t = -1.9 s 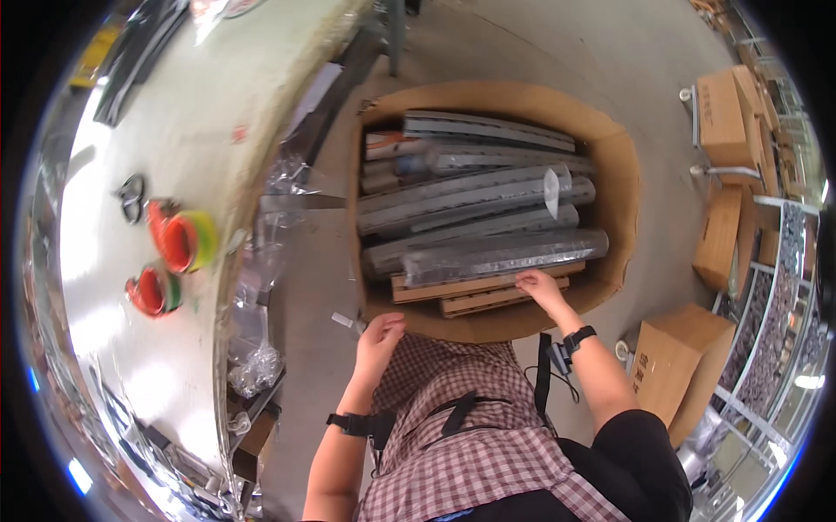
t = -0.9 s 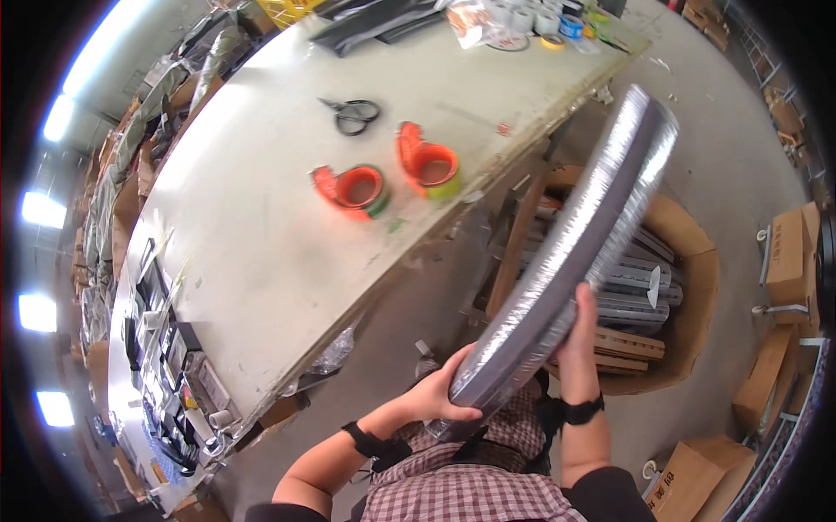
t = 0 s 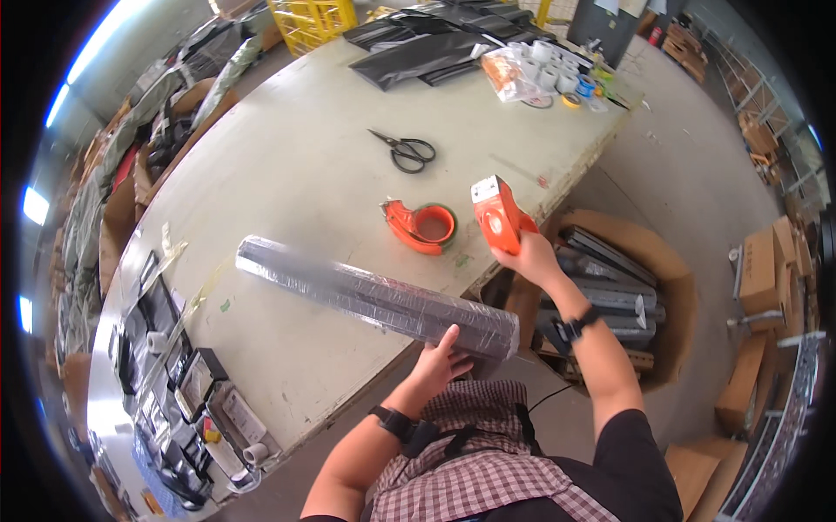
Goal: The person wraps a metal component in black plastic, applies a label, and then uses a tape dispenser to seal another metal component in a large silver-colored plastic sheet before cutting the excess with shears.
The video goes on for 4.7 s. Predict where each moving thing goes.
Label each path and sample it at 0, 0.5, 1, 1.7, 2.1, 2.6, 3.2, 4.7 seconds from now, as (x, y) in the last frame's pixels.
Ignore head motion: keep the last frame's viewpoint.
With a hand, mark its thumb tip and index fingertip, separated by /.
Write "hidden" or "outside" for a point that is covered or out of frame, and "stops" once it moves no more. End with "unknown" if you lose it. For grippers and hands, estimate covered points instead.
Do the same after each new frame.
plastic-wrapped dark gray roll: (376, 299) (397, 307) (391, 297) (392, 303) (394, 315) (387, 308) (277, 192) (400, 323)
orange tape dispenser with yellow-green tape: (503, 218) (476, 419) (487, 404) (477, 405) (512, 424) (517, 399) (569, 403) (496, 395)
left hand: (452, 325)/(459, 326) (470, 377)/(469, 382) (497, 287)/(501, 259) (463, 355)/(481, 306) (474, 352)/(491, 303) (476, 335)/(496, 289) (119, 118)/(140, 98) (473, 364)/(493, 312)
right hand: (494, 249)/(503, 242) (468, 455)/(483, 440) (479, 419)/(469, 414) (538, 383)/(482, 365) (535, 455)/(500, 415) (532, 390)/(507, 408) (583, 401)/(564, 406) (529, 364)/(480, 371)

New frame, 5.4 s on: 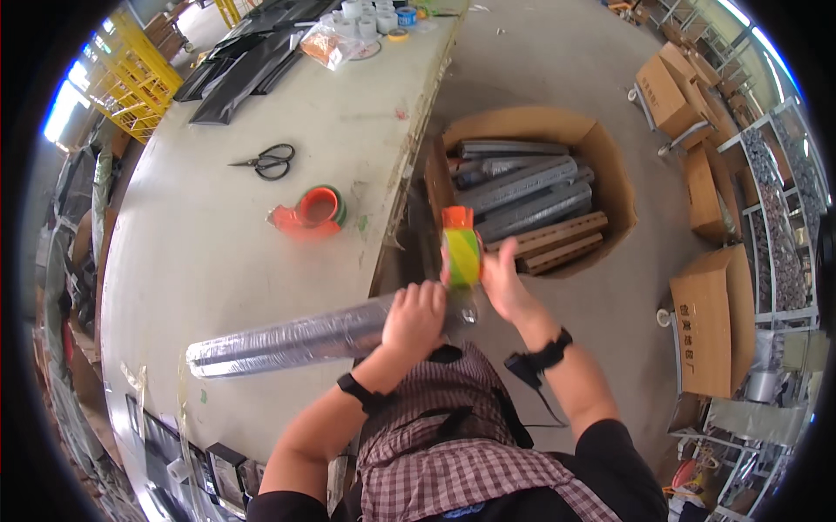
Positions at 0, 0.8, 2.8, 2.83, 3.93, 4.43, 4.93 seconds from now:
plastic-wrapped dark gray roll: (333, 334) (333, 320) (276, 337) stops
orange tape dispenser with yellow-green tape: (460, 248) (505, 329) (380, 134) stops
black shears: (265, 162) (265, 162) (559, 365) (563, 387) (661, 496) (675, 505) (721, 481)
left hand: (441, 337)/(438, 288) (446, 307)/(435, 257) (339, 334)/(347, 326) (340, 331)/(347, 323) (684, 389)/(682, 388) (719, 422)/(721, 414) (728, 401)/(730, 391)
right hand: (513, 236)/(448, 254) (512, 321)/(500, 345) (545, 381)/(547, 359) (552, 399)/(556, 379) (662, 492)/(660, 492) (677, 501)/(676, 501) (720, 477)/(723, 478)

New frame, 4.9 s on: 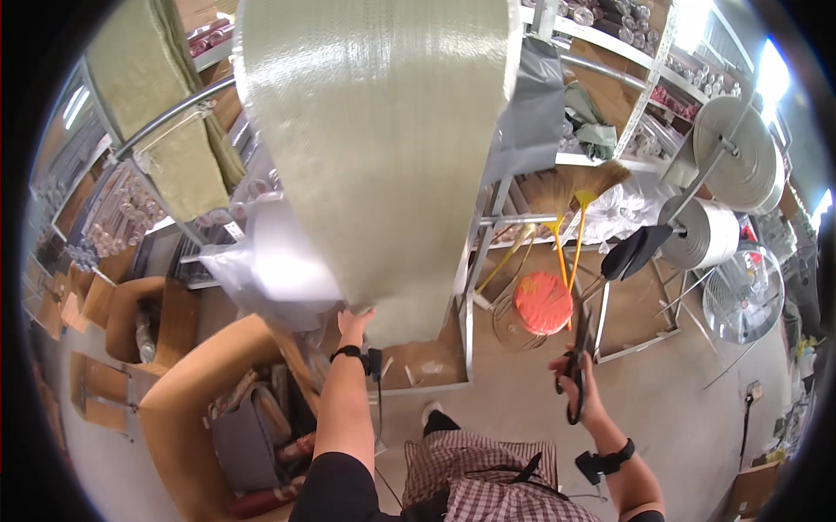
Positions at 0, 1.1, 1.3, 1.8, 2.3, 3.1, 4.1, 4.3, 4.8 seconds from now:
black shears: (575, 368) (516, 346) (523, 293) (349, 489) outside hidden hidden hidden hidden
long silver-gray plastic sheeting: (385, 196) outside outside hidden hidden hidden hidden hidden hidden
left hand: (371, 309)/(351, 304) outside outside outside unknown
right hand: (562, 377)/(569, 344) (524, 335)/(475, 328) (505, 307)/(470, 273) (311, 513)/(316, 482) outside unknown

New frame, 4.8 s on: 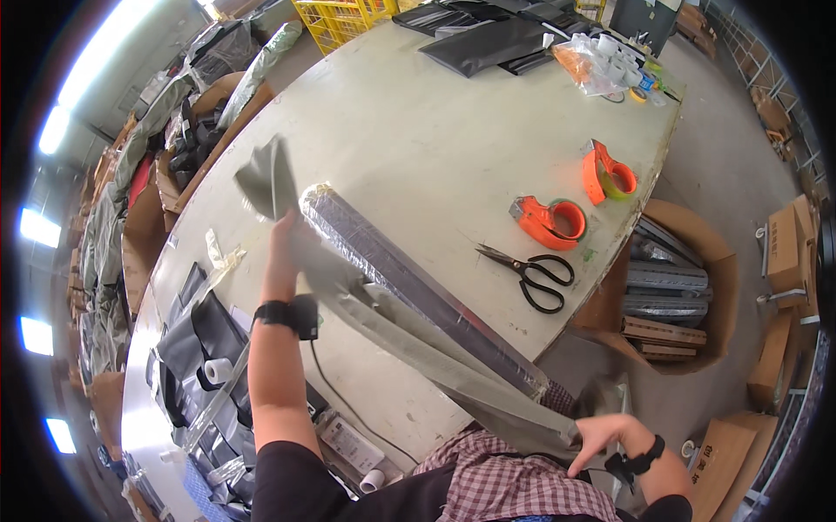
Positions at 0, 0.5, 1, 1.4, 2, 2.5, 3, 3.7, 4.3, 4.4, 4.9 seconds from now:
black shears: (529, 273) (529, 273) (529, 273) (529, 273) (529, 273) (522, 271) (618, 363) (603, 374) (598, 290) (568, 263) (566, 263)
long silver-gray plastic sheeting: (418, 350) (417, 328) (421, 353) (426, 353) (470, 334) (417, 292) (499, 258) (530, 329) (610, 366) (618, 357) (610, 281)
left hand: (293, 204)/(298, 216) (297, 187)/(299, 197) (281, 199)/(287, 204) (278, 199)/(286, 207) (326, 184)/(279, 175) (512, 357)/(502, 335) (559, 266)/(540, 280) (577, 354)/(581, 309) (565, 367)/(579, 324) (590, 349)/(587, 317) (571, 282)/(615, 253)
right hand: (568, 470)/(557, 453) (550, 452)/(551, 430) (552, 448)/(554, 436) (565, 434)/(566, 424) (587, 387)/(590, 378) (533, 287)/(535, 251) (632, 346)/(579, 363) (613, 387)/(571, 362) (585, 288)/(584, 271) (570, 278)/(563, 255) (606, 357)/(600, 346)

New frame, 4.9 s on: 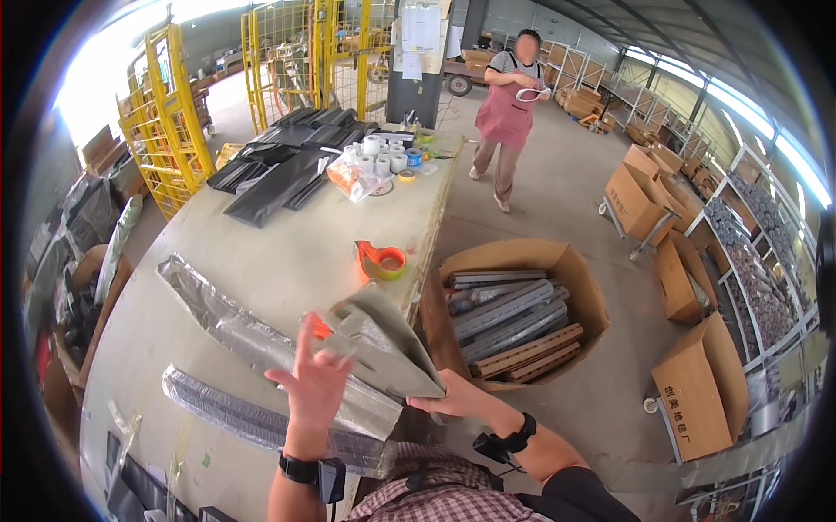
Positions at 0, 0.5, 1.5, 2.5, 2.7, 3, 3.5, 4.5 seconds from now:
black shears: (368, 349) (364, 349) (364, 349) (364, 349) (364, 349) (364, 349) (424, 364) (406, 393)
long silver-gray plastic sheeting: (381, 346) (310, 443) (298, 467) (293, 439) (295, 394) (306, 393) (358, 401) (369, 371)
left hand: (291, 361)/(336, 326) (196, 389)/(218, 413) (160, 378)/(171, 381) (99, 342)/(96, 347) (234, 342)/(225, 310) (370, 400)/(367, 389) (370, 402)/(356, 396) (381, 361)/(385, 343)
right hand: (411, 405)/(407, 399) (400, 421)/(396, 446) (498, 489)/(491, 477) (461, 449)/(464, 437) (401, 423)/(418, 415) (386, 388)/(392, 374) (424, 369)/(415, 357) (419, 391)/(394, 386)

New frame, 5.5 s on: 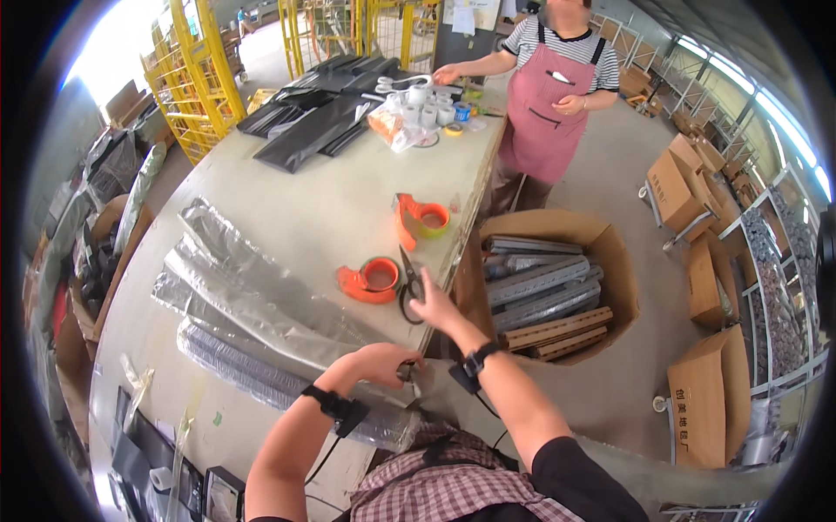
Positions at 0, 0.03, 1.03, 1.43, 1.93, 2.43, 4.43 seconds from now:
long silver-gray plastic sheeting: (451, 398) (446, 398) (478, 348) (464, 308) (352, 357) (248, 420) (344, 341)
left hand: (397, 383)/(417, 363) (394, 383)/(415, 364) (406, 360)/(423, 315) (454, 369)/(445, 330) (306, 305)/(325, 286) (120, 350)/(129, 350) (320, 360)/(317, 325)
right hand: (414, 300)/(425, 271) (412, 306)/(420, 275) (487, 376)/(485, 370) (486, 359)/(485, 352) (454, 450)/(419, 442) (452, 473)/(426, 449) (412, 380)/(423, 371)

